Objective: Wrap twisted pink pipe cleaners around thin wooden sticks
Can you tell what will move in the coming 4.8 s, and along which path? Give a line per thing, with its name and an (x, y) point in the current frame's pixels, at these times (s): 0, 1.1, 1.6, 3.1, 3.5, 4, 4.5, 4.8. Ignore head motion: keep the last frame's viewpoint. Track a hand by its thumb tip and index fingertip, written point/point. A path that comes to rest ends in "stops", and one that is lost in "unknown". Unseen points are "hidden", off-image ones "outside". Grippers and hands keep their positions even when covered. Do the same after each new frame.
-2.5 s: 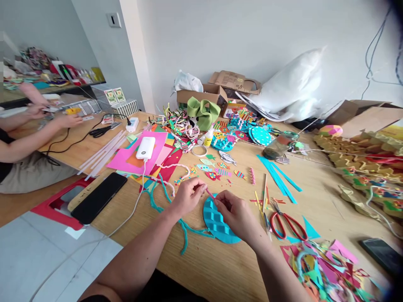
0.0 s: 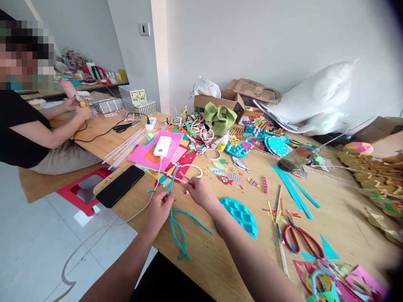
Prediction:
thin pink stick: (182, 182) hidden hidden (210, 190) (212, 194) (210, 197) (212, 203) (220, 200)
pink twisted pipe cleaner: (183, 178) (183, 178) (180, 190) (215, 206) (213, 203) (216, 209) (215, 210) (219, 215)
left hand: (174, 194)/(174, 202) (175, 192)/(171, 197) (174, 192)/(173, 192) (201, 178)/(198, 182) (189, 169)/(187, 173) (200, 176)/(204, 183) (191, 171)/(200, 179) (193, 171)/(202, 179)
right hand: (186, 186)/(189, 192) (197, 169)/(197, 170) (181, 182)/(185, 183) (201, 192)/(203, 202) (205, 200)/(207, 210) (204, 206)/(210, 217) (207, 207)/(208, 222) (215, 203)/(211, 215)

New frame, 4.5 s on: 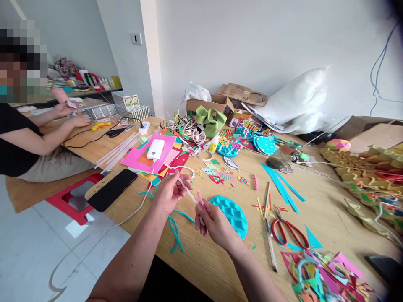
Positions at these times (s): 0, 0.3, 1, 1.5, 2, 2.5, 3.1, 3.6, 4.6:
thin pink stick: (200, 200) (208, 196) (202, 199) hidden hidden hidden hidden hidden hidden
pink twisted pipe cleaner: (193, 199) (196, 203) (188, 222) (197, 230) (218, 251) (222, 260) (181, 237) (206, 238) (201, 205)
left hand: (180, 170)/(189, 177) (181, 170)/(190, 178) (203, 187)/(214, 189) (203, 187)/(212, 183) (201, 197)/(212, 195) (201, 199)/(214, 191) (203, 198)/(216, 195) (201, 188)/(208, 182) (191, 180)/(198, 181)
right hand: (196, 203)/(197, 218) (203, 199)/(200, 211) (195, 203)/(199, 219) (200, 193)/(197, 207) (196, 204)/(195, 215) (194, 210)/(197, 221) (195, 205)/(200, 220) (199, 194)/(194, 204) (206, 209)/(198, 220)

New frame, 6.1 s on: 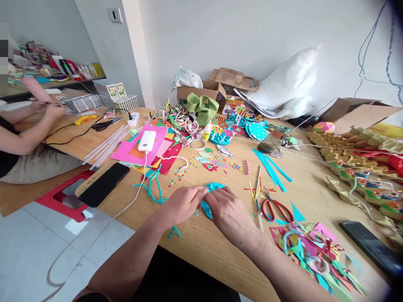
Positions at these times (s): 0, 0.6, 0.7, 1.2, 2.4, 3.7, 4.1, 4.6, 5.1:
pink twisted pipe cleaner: (207, 192) (211, 199) (212, 202) (216, 202) hidden (253, 234) (256, 242) (251, 240) (245, 235)
red-handled scissors: (275, 208) (275, 208) (275, 208) (277, 206) (283, 259) (307, 292) (309, 300) (304, 298) (290, 281)
left hand: (207, 192)/(210, 199) (213, 201)/(214, 203) (213, 202)/(216, 203) (222, 202)/(223, 204) unknown
right hand: (208, 202)/(206, 206) (221, 203)/(221, 212) (222, 203)/(223, 214) (265, 204)/(263, 209) (270, 253)/(261, 260) (299, 271)/(286, 294) (294, 271)/outside (293, 274)/outside (279, 258)/(273, 295)

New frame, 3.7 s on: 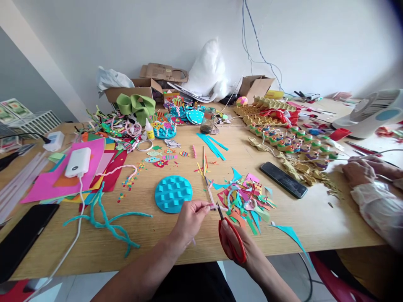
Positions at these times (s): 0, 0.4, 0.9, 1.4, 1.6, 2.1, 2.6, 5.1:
pink twisted pipe cleaner: (207, 207) (211, 212) (205, 213) (197, 211) (198, 211) (196, 212) (189, 211) (124, 217)
red-handled scissors: (229, 235) (231, 240) (225, 240) (215, 234) (215, 235) (217, 233) (216, 232) hidden
left hand: (212, 206)/(217, 206) (215, 211)/(220, 211) (211, 210)/(216, 210) (204, 209)/(209, 208) (204, 210)/(209, 210) (204, 209)/(209, 210) (198, 207)/(203, 211) (122, 167)/(125, 168)
right hand: (225, 222)/(225, 243) (224, 223)/(228, 254) (220, 226)/(227, 249) (211, 220)/(214, 251) (211, 220)/(215, 253) (213, 219)/(219, 249) (218, 216)/(210, 241) unknown

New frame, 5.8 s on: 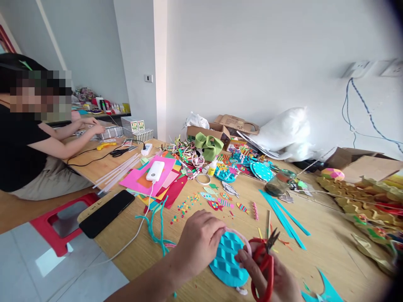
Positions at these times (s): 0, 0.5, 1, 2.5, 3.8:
pale pink twisted pipe cleaner: (239, 236) (238, 269) (246, 282) outside outside
red-handled scissors: (263, 262) (289, 282) (281, 287) outside outside
left hand: (225, 229)/(229, 232) (217, 266)/(218, 283) (233, 288)/(234, 281) outside outside
right hand: (240, 250)/(244, 254) (262, 275)/(267, 283) (256, 276)/(259, 275) outside outside

